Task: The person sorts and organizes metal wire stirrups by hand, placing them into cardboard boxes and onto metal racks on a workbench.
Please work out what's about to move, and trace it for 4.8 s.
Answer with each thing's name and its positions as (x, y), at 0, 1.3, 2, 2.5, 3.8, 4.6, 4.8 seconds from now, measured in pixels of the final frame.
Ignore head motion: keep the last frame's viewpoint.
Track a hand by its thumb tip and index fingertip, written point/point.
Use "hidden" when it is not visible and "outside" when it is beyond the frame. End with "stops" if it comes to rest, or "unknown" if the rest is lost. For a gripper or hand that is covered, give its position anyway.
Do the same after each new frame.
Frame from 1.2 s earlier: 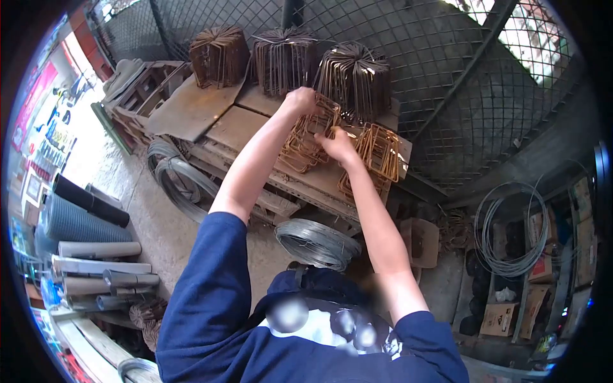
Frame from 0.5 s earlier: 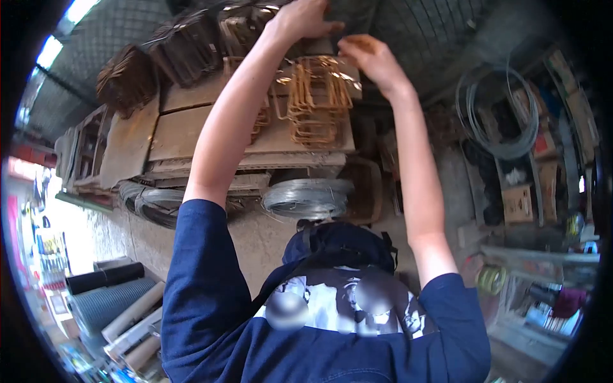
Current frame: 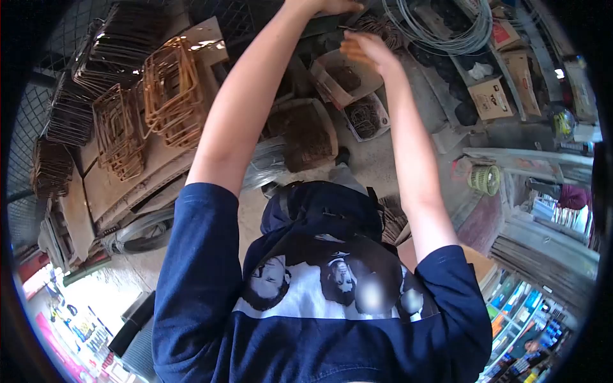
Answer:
rusty rectangular wire stirrups: hidden hidden hidden hidden (298, 126) (285, 104) (289, 110)

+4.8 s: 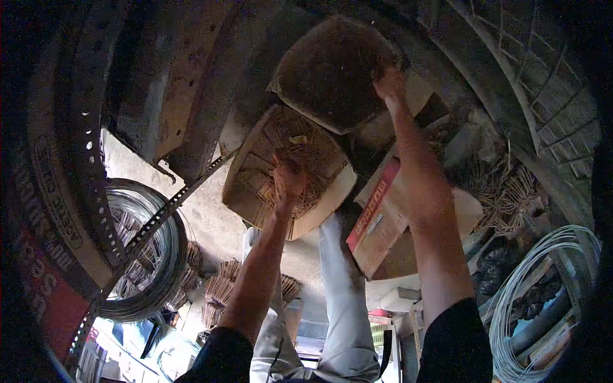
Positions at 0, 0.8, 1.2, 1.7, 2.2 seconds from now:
rusty rectangular wire stirrups: (298, 161) (291, 222) hidden hidden hidden
left hand: (305, 164)/(296, 152) (262, 223)/(273, 199) unknown
right hand: (372, 70)/(378, 62) (381, 242)/(385, 226) unknown

